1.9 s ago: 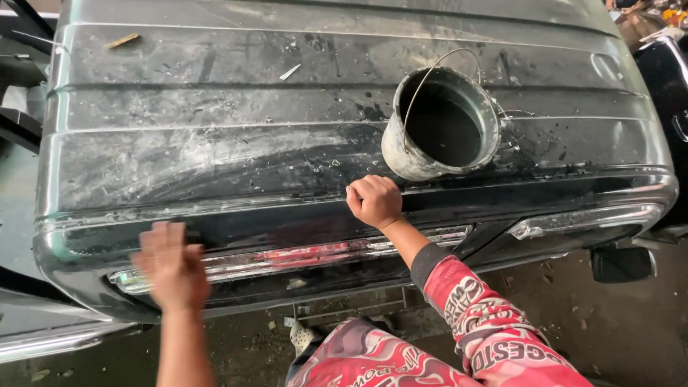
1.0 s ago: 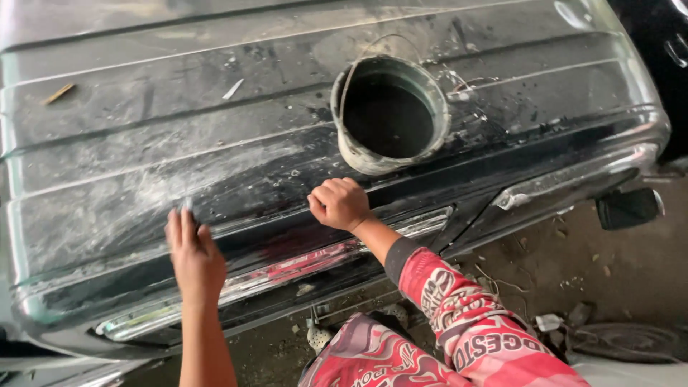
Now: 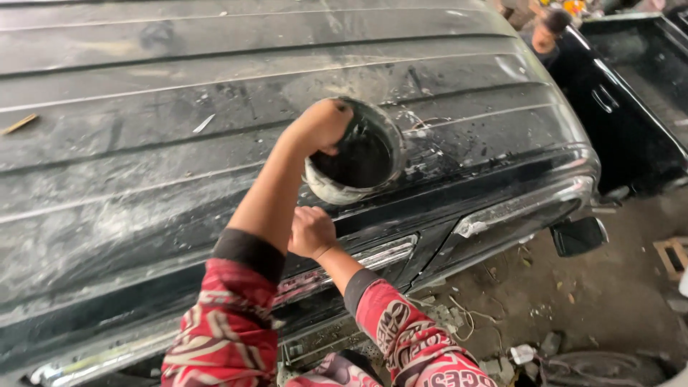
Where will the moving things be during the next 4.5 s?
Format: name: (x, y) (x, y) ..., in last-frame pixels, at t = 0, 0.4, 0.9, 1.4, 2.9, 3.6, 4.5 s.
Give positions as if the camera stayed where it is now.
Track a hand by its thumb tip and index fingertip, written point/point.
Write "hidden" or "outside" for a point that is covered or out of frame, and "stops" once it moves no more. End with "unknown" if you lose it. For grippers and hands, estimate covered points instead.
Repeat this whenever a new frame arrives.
dark gray and blue-green sandpaper piece: (346, 127) (132, 247) (131, 276) (130, 303) (153, 314) (41, 344) (29, 360)
left hand: (346, 115)/(347, 121) (127, 243)/(127, 227) (158, 307)/(118, 298) (129, 301)/(81, 300) (158, 320)/(134, 310) (49, 329)/(38, 329) (63, 342)/(16, 355)
right hand: (282, 228)/(289, 225) (275, 233)/(281, 235) (284, 226)/(291, 231) (286, 230)/(290, 233) (297, 225)/(304, 229) (296, 231)/(303, 235) (295, 232)/(302, 235)

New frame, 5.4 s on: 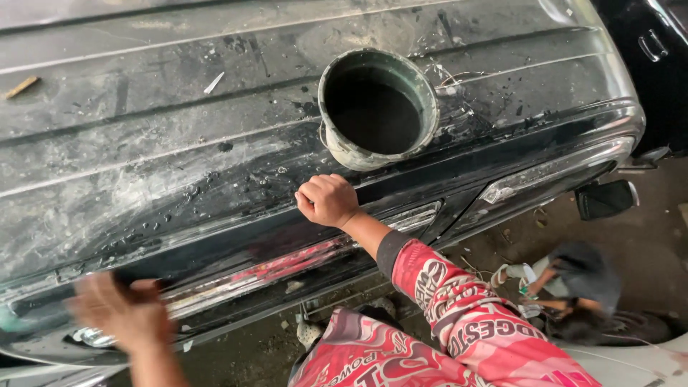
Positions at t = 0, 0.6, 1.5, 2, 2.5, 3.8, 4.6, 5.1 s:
dark gray and blue-green sandpaper piece: (120, 285) (66, 304) (170, 251) (177, 261) (161, 272) (43, 298) (175, 267) (215, 254)
left hand: (129, 282)/(95, 276) (89, 291)/(52, 294) (181, 244)/(132, 249) (186, 262)/(145, 254) (170, 275)/(144, 258) (83, 286)/(57, 272) (174, 268)/(141, 253) (209, 270)/(189, 251)

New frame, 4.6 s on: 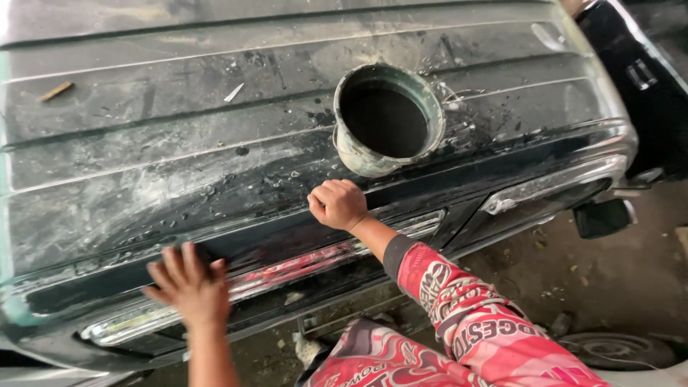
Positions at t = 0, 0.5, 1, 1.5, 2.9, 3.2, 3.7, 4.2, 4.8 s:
dark gray and blue-green sandpaper piece: (196, 261) (234, 248) (287, 232) (344, 215) hidden (432, 196) (415, 212) (417, 202) (404, 216)
left hand: (195, 262)/(165, 247) (228, 263)/(210, 244) (298, 234)/(281, 213) (336, 213)/(343, 200) (363, 222)/(368, 201) (366, 222)/(370, 202) (366, 225)/(368, 202) (363, 224)/(366, 199) (362, 222)/(366, 196)
right hand: (311, 194)/(319, 199) (311, 198)/(318, 202) (319, 204)/(324, 206) (345, 227)/(347, 222) (458, 181)/(466, 162) (438, 190)/(444, 173) (419, 212)/(438, 183) (410, 213)/(429, 191) (428, 208)/(449, 189)

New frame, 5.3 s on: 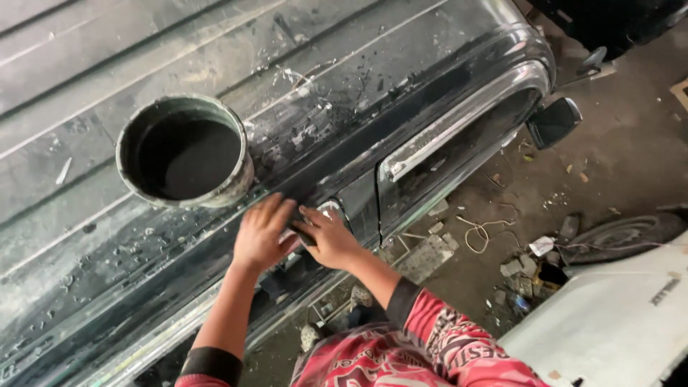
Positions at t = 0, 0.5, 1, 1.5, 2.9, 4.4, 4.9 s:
dark gray and blue-green sandpaper piece: (304, 227) (333, 217) (377, 175) (316, 202) (314, 200) (372, 169) (390, 153)
left hand: (293, 231)/(284, 204) (329, 240)/(326, 226) (272, 212)/(253, 212) (255, 215)/(241, 218) (249, 220)/(235, 226) (244, 221)/(231, 225) (243, 223)/(230, 228)
right hand: (304, 242)/(297, 218) (330, 233)/(335, 208) (374, 177)/(380, 177) (334, 199)/(332, 179) (319, 204)/(316, 183) (361, 179)/(359, 167) (371, 168)/(378, 145)

